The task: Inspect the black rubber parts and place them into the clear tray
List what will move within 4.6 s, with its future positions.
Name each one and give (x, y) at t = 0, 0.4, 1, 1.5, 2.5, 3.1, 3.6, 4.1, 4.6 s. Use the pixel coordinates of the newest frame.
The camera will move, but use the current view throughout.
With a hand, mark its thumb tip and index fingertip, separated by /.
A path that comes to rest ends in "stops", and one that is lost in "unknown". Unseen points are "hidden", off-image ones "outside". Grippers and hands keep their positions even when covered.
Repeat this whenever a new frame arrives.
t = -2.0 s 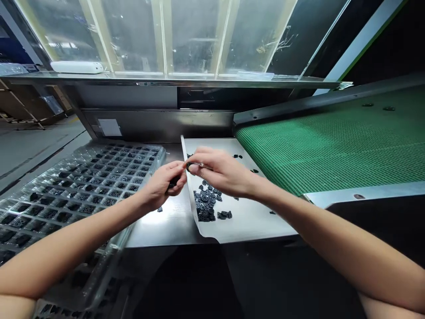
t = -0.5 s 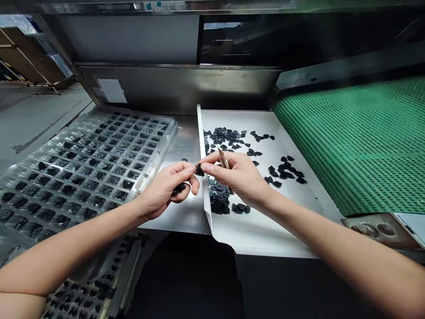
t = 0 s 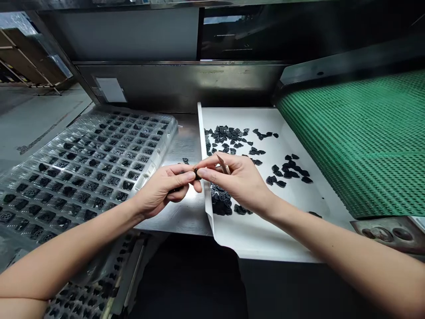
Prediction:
metal tweezers: (223, 165) (207, 159) (212, 176) (220, 175) (201, 173) (203, 173) (203, 171) (208, 172) (218, 166)
handful of black rubber parts: (177, 188) (172, 184) (180, 192) (176, 178) (172, 172) (173, 174) (174, 175) (176, 178) (167, 176)
black rubber part: (197, 174) (190, 169) (193, 183) (195, 174) (189, 168) (190, 171) (192, 174) (194, 176) (181, 165)
left hand: (198, 172)/(202, 177) (190, 163)/(195, 171) (197, 167)/(200, 188) (197, 183)/(198, 164) (189, 170)/(194, 164) (190, 173)/(195, 167) (191, 174)/(195, 171) (195, 178)/(200, 173) (183, 160)/(190, 163)
right hand: (197, 170)/(197, 169) (213, 161)/(196, 151) (198, 182)/(195, 180) (199, 175)/(205, 175) (206, 176)/(191, 158) (206, 175)/(191, 162) (208, 173)/(193, 165) (199, 177)/(192, 162) (207, 170)/(199, 158)

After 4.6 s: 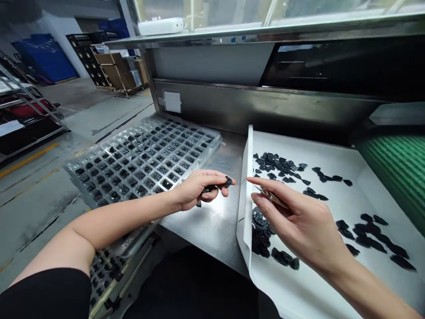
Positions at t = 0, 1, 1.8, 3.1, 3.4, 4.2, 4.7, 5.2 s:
metal tweezers: (271, 197) (267, 200) (264, 201) (261, 202) stops
left hand: (232, 177)/(236, 183) (145, 128)/(143, 128) (149, 126)/(146, 124) (142, 135)/(141, 133) (143, 129)/(141, 127) (155, 130)/(152, 128) (144, 131)/(141, 128) (146, 128)/(142, 127)
right hand: (256, 196)/(248, 180) (255, 201)/(247, 189) (252, 202)/(244, 194) (247, 200)/(240, 195) stops

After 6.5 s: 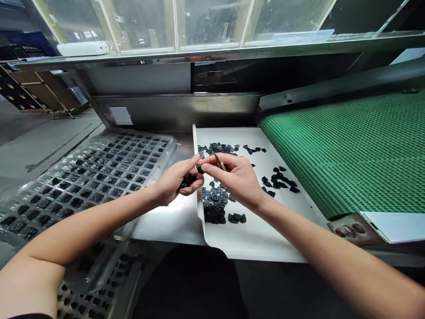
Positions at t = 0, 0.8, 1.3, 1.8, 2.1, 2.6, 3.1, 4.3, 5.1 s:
metal tweezers: (220, 164) (210, 161) (210, 168) (207, 170) (207, 169) (208, 171) (211, 165) (219, 172) (218, 173)
handful of black rubber parts: (187, 181) hidden hidden (177, 168) (177, 168) (176, 169) (177, 168) hidden hidden
left hand: (205, 152)/(203, 172) (196, 164)/(201, 162) (196, 165)/(199, 158) (195, 167)/(198, 161) (195, 168)/(197, 162) (195, 169)/(196, 163) (197, 169)/(200, 165) (108, 127)/(108, 130) (93, 126)/(95, 135)
right hand: (203, 166)/(201, 168) (213, 162)/(200, 155) (208, 169)/(200, 154) (207, 171)/(199, 157) (207, 171)/(199, 158) (207, 172)/(199, 159) (210, 168)/(202, 160) (210, 175)/(204, 164) (208, 176)/(202, 166)

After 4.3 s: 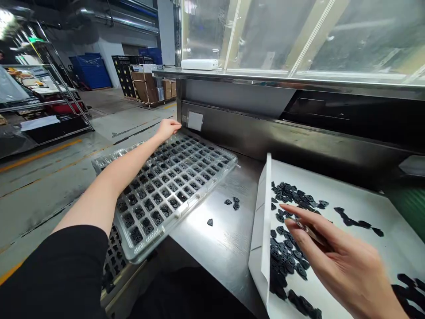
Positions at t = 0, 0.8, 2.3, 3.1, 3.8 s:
metal tweezers: (309, 231) (306, 232) (331, 233) (318, 221) (307, 226)
left hand: (185, 126)/(183, 128) (174, 121)/(170, 128) (297, 219)/(299, 207) (292, 213)/(294, 205) (289, 212)/(287, 203)
right hand: (291, 228)/(284, 209) (288, 227)/(280, 209) (307, 217)/(301, 222) (325, 218)/(304, 211) (302, 225)/(294, 201)

